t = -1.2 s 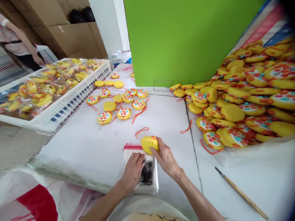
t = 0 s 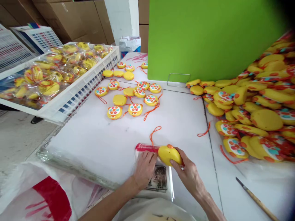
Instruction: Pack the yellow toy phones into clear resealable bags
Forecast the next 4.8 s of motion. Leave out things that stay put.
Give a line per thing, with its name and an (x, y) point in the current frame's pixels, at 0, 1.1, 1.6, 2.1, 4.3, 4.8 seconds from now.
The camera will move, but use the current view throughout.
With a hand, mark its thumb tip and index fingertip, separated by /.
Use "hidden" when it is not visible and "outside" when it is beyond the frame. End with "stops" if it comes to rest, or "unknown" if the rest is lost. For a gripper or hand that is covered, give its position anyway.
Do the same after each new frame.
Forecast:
yellow toy phone: (169, 155) (165, 152) (162, 159) (162, 182) (150, 174) outside
clear resealable bag: (157, 173) (157, 174) (156, 175) (157, 177) (153, 164) outside
left hand: (155, 161)/(159, 155) (159, 164)/(160, 166) (145, 154)/(146, 154) (151, 155)/(151, 160) (140, 171)/(135, 169) (77, 102)/(63, 91)
right hand: (172, 159)/(172, 149) (172, 157)/(169, 147) (170, 163)/(166, 150) (161, 163)/(164, 170) unknown

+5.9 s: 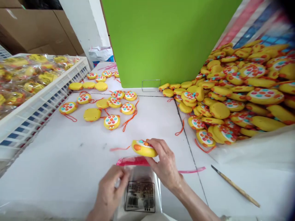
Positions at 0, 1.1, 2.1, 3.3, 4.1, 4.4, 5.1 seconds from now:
yellow toy phone: (144, 148) (159, 187) (144, 170) (145, 203) (148, 200) stops
clear resealable bag: (140, 189) (140, 189) (142, 197) (137, 199) (142, 193) (143, 194) (142, 197)
left hand: (128, 173)/(127, 178) (140, 181)/(145, 178) (141, 187)/(146, 186) (135, 178)/(141, 178) (131, 177)/(134, 181) (133, 178)/(134, 180) (127, 182)/(127, 187)
right hand: (148, 154)/(145, 143) (165, 189)/(159, 178) (151, 178)/(149, 162) unknown

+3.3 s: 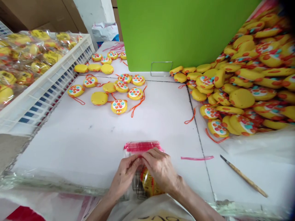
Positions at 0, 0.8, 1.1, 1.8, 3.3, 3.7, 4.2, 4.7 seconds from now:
yellow toy phone: (99, 98) (99, 98) (99, 98) (99, 98) (101, 101) (139, 139) (145, 150) (145, 151)
clear resealable bag: (145, 177) (149, 172) (151, 173) (149, 177) hidden hidden hidden hidden
left hand: (142, 159)/(147, 159) (138, 158)/(141, 162) (140, 159)/(141, 161) (134, 161)/(134, 166) (105, 102)/(100, 101) (137, 143)/(133, 135) (142, 154)/(140, 145) (137, 155)/(136, 144)

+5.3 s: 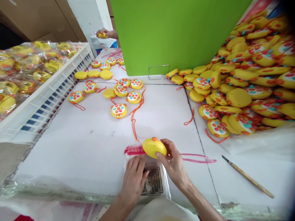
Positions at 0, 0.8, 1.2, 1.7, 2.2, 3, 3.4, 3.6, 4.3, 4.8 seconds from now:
yellow toy phone: (154, 148) (154, 163) (151, 162) (148, 182) (146, 186) (147, 176) (146, 176) (147, 175) (21, 142) hidden
clear resealable bag: (149, 176) (149, 176) (146, 180) (147, 178) (144, 180) (145, 175) (146, 176) (146, 176) (31, 142) hidden
left hand: (146, 169)/(147, 159) (146, 170)/(151, 166) (138, 173)/(141, 169) (137, 156)/(138, 161) (138, 162)/(142, 166) (133, 160)/(135, 163) (131, 162)/(133, 163) (129, 163)/(130, 164) (7, 155)/outside (116, 122)/(117, 109)
right hand: (158, 152)/(160, 142) (164, 164)/(156, 153) (159, 164)/(155, 154) (150, 170)/(150, 173) (142, 160)/(140, 165) (203, 156)/(204, 158) (156, 158)/(158, 160) (160, 157)/(161, 160) unknown

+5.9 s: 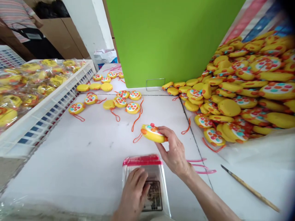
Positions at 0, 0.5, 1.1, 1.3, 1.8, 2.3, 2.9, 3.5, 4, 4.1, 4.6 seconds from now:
yellow toy phone: (153, 133) (150, 163) (152, 156) (155, 161) (157, 187) (149, 171) (146, 198) (146, 204) (148, 196) stops
clear resealable bag: (148, 187) (148, 187) (148, 187) (148, 187) (148, 187) (146, 195) (144, 195) (142, 197) (145, 191) (146, 191) (146, 193)
left hand: (144, 182)/(147, 175) (144, 168)/(149, 157) (143, 173)/(144, 164) (145, 177)/(149, 172) (147, 181)/(151, 176) (135, 182)/(140, 180) (133, 166)/(135, 170) (137, 175)/(139, 182) (132, 172)/(134, 176) stops
right hand: (157, 141)/(157, 132) (154, 168)/(149, 158) (157, 157)/(158, 150) (160, 162)/(160, 155) (165, 184)/(159, 175) (157, 174)/(152, 160) (149, 176)/(152, 184) (141, 174)/(137, 178) (202, 160)/(202, 160) (208, 164)/(210, 165) (158, 169)/(159, 171)

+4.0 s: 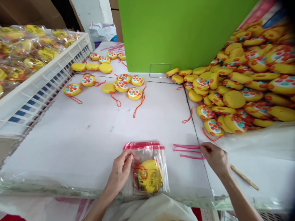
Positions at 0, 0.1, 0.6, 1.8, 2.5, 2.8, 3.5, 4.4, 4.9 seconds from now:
yellow toy phone: (135, 93) (135, 93) (135, 93) (135, 93) (141, 103) (153, 122) (160, 141) (159, 143) (160, 146)
left hand: (134, 155)/(135, 158) (135, 155)/(136, 158) (134, 156)/(135, 158) (85, 102)/(80, 94) (140, 103)/(136, 100) unknown
right hand: (201, 147)/(200, 148) (207, 151)/(207, 152) (159, 154)/(159, 155) (166, 154)/(162, 157) (161, 140)/(157, 138) (153, 132)/(153, 122) (164, 146)/(164, 137) (166, 147)/(164, 140) (168, 147)/(165, 143)

